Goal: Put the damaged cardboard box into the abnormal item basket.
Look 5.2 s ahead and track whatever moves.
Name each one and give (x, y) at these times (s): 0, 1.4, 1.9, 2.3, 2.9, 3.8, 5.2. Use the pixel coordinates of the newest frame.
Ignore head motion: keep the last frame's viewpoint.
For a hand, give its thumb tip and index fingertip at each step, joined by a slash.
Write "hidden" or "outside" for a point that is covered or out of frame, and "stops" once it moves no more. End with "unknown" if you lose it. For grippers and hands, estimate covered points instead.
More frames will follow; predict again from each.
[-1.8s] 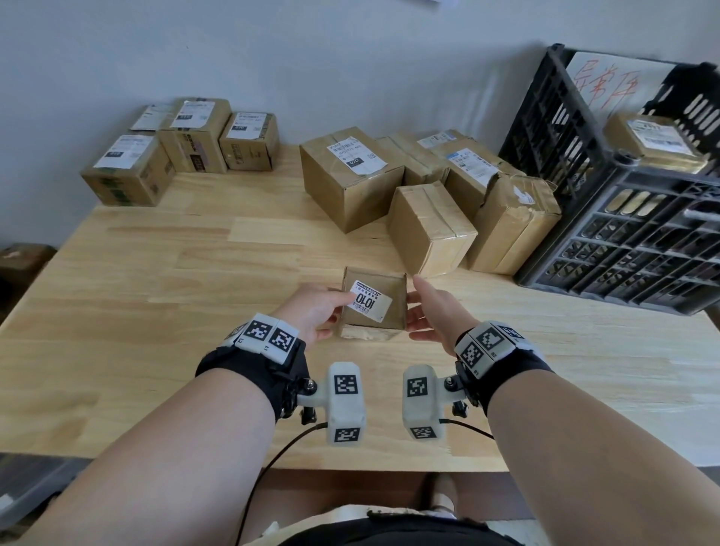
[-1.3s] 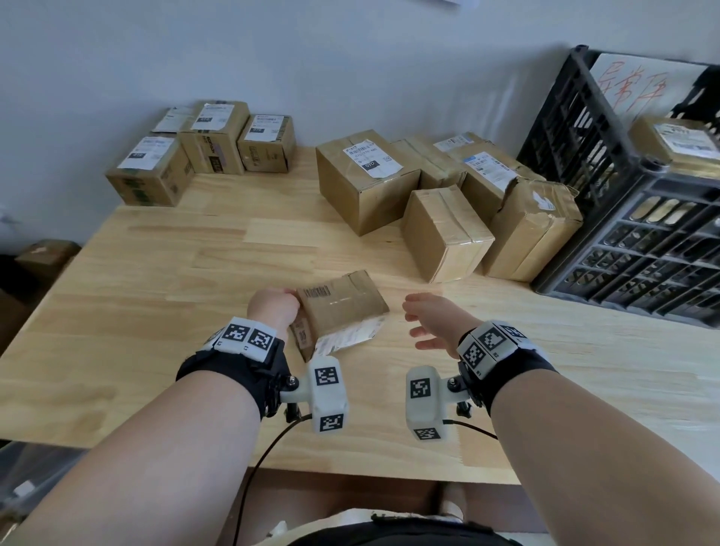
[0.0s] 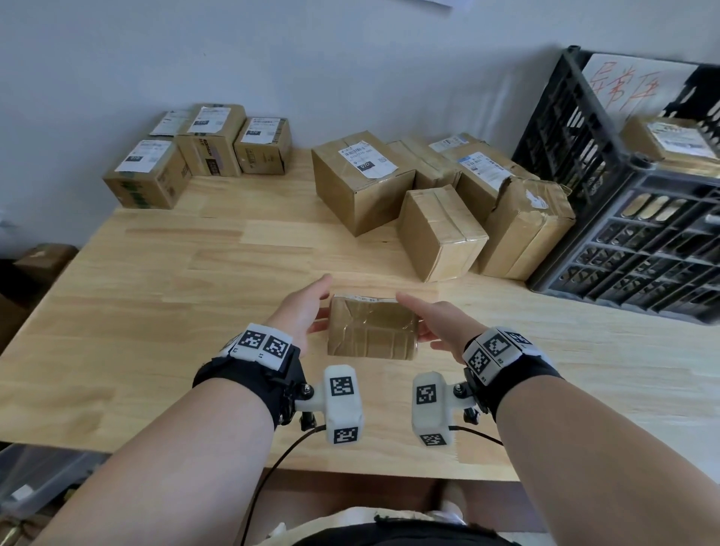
small crumpled cardboard box with 1010 sticker: (372, 328) (375, 340) (373, 351) (372, 353) (372, 343) stops
left hand: (331, 274)/(337, 295) (361, 322)/(339, 314) (348, 338)/(342, 331) (352, 342)/(347, 332) (349, 293)/(349, 318) (353, 326)/(344, 319) (349, 335)/(337, 327)
right hand: (394, 293)/(403, 323) (385, 326)/(404, 316) (389, 340)/(409, 321) (387, 344)/(399, 338) (388, 311)/(400, 312) (385, 335)/(395, 327) (387, 343)/(399, 333)

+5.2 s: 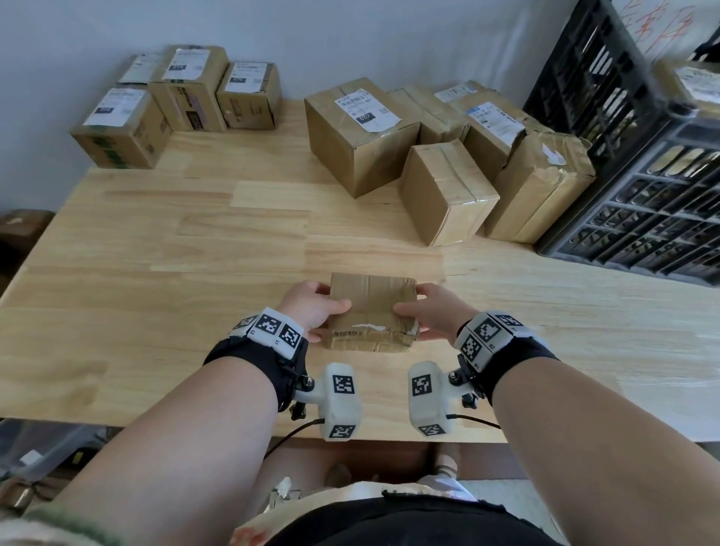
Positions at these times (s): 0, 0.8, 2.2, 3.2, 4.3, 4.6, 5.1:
small crumpled cardboard box with 1010 sticker: (372, 312) (346, 289) (358, 274) (372, 288) (339, 306) (334, 293) (337, 261)
left hand: (352, 304)/(338, 294) (316, 257)/(315, 281) (340, 206)/(342, 248) (364, 265)/(356, 277) (296, 280)/(311, 288) (309, 271)/(312, 286) (311, 253)/(313, 258)
right hand: (392, 311)/(403, 300) (371, 276)/(375, 250) (387, 223)/(394, 244) (376, 268)/(391, 272) (369, 273)/(372, 272) (366, 266)/(367, 263) (366, 241)/(365, 231)

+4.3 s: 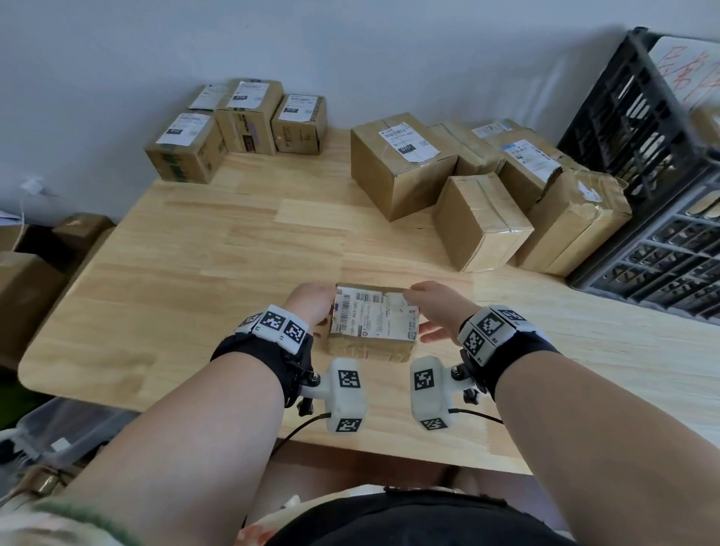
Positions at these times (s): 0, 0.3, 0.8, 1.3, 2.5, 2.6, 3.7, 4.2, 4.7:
small crumpled cardboard box with 1010 sticker: (374, 321) (370, 308) (376, 278) (389, 276) (570, 171) (583, 144) outside (713, 126) (674, 115)
left hand: (336, 293)/(349, 302) (349, 285)/(350, 300) (353, 268)/(353, 274) (357, 273)/(360, 266) (546, 158)/(536, 130) (559, 131)/(543, 112) outside/(712, 63) outside/(690, 70) outside/(646, 98)
right hand: (405, 291)/(406, 291) (402, 285)/(402, 282) (406, 261)/(404, 252) (408, 285)/(424, 256) (629, 148)/(616, 165) (643, 110)/(623, 138) outside (696, 108)/(704, 132) (680, 102)/(672, 115)

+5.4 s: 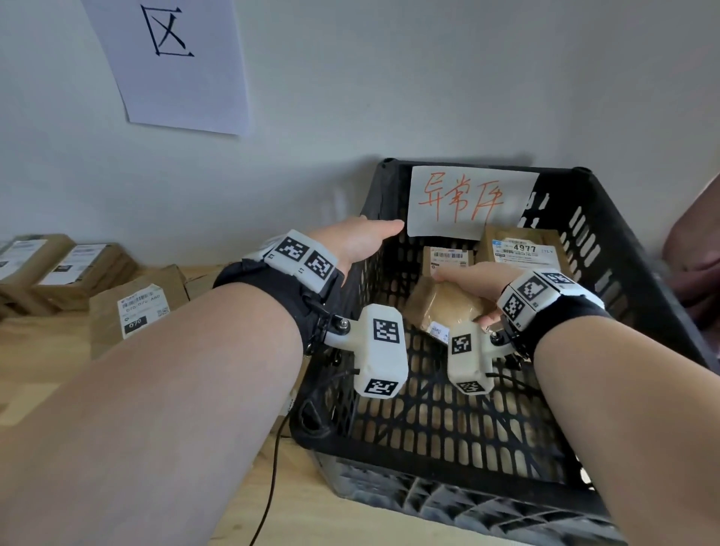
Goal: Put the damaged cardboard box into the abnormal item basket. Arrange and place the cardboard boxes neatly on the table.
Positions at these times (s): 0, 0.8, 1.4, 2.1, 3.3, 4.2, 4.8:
small crumpled cardboard box with 1010 sticker: (442, 308) (437, 333) (421, 331) (421, 331) hidden hidden hidden
taped cardboard box with red-cornered shipping label: (241, 416) (241, 416) (241, 416) (241, 416) (199, 457) (200, 462) (184, 455)
left hand: (403, 223)/(367, 227) (401, 217)/(378, 233) (311, 252)/(315, 268) (122, 378)/(130, 383) (58, 538)/(79, 513) outside/(81, 528) (16, 508)/(68, 501)
right hand: (433, 278)/(452, 291) (429, 354)/(438, 344) (396, 269)/(402, 269) (193, 367)/(199, 366) (128, 533)/(157, 507) outside/(163, 531) (100, 517)/(124, 534)

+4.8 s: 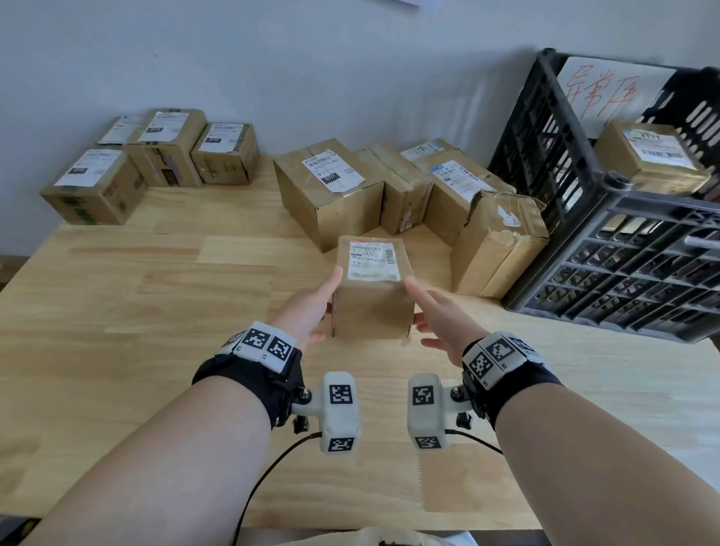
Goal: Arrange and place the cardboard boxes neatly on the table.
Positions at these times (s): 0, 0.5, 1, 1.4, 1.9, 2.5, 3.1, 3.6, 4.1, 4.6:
taped cardboard box with red-cornered shipping label: (372, 288) (372, 293) (374, 286) (384, 305) (386, 297) (364, 280) (353, 297) (356, 283) (377, 298) (378, 315)
left hand: (345, 267)/(335, 290) (346, 274)/(340, 285) (329, 250)/(325, 282) (337, 239)/(349, 272) (351, 242)/(364, 259) (367, 258)/(354, 254) (296, 287)/(301, 277) (301, 254)/(314, 274) (333, 242)/(331, 274) (349, 305)/(333, 305)
right hand: (406, 277)/(402, 302) (405, 267)/(408, 288) (416, 256)/(405, 290) (421, 261)/(408, 286) (405, 269)/(407, 274) (429, 245)/(418, 258) (374, 288)/(393, 301) (393, 255)/(406, 280) (408, 250)/(413, 283) (403, 305)/(424, 301)

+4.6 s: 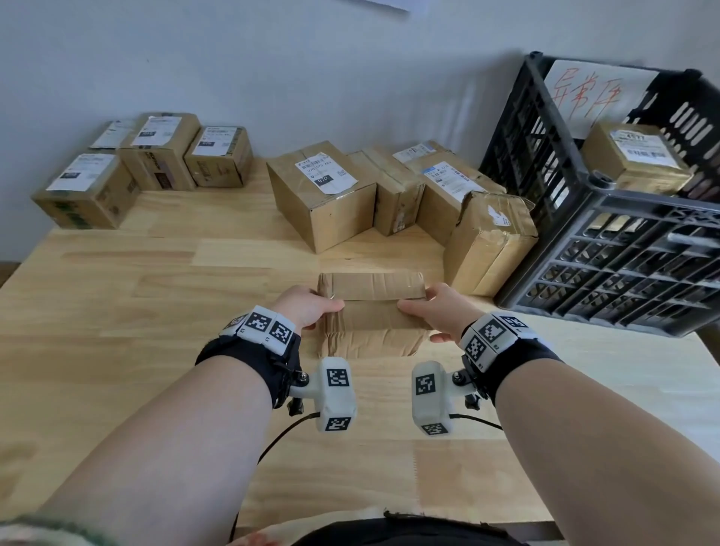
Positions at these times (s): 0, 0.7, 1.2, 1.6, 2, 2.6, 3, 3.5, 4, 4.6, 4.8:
taped cardboard box with red-cornered shipping label: (372, 314) (373, 312) (372, 315) (413, 330) (426, 349) (421, 349) (437, 328) (440, 338) (438, 333) stops
left hand: (344, 304)/(327, 305) (345, 307)/(328, 312) (342, 312)/(320, 294) (383, 285)/(361, 299) (390, 342)/(379, 338) (392, 344)/(374, 342) (406, 284)/(403, 311) (436, 316)/(392, 313) (437, 301)/(393, 310) (409, 328)/(394, 326) (411, 326)/(390, 323)
right hand: (397, 303)/(417, 299) (396, 305)/(407, 310) (399, 308)/(409, 292) (438, 302)/(443, 294) (450, 338)/(465, 315) (438, 342)/(448, 319) (464, 277)/(466, 286) (459, 309)/(475, 294) (461, 300)/(468, 296) (458, 323)/(469, 306) (459, 324)/(461, 320)

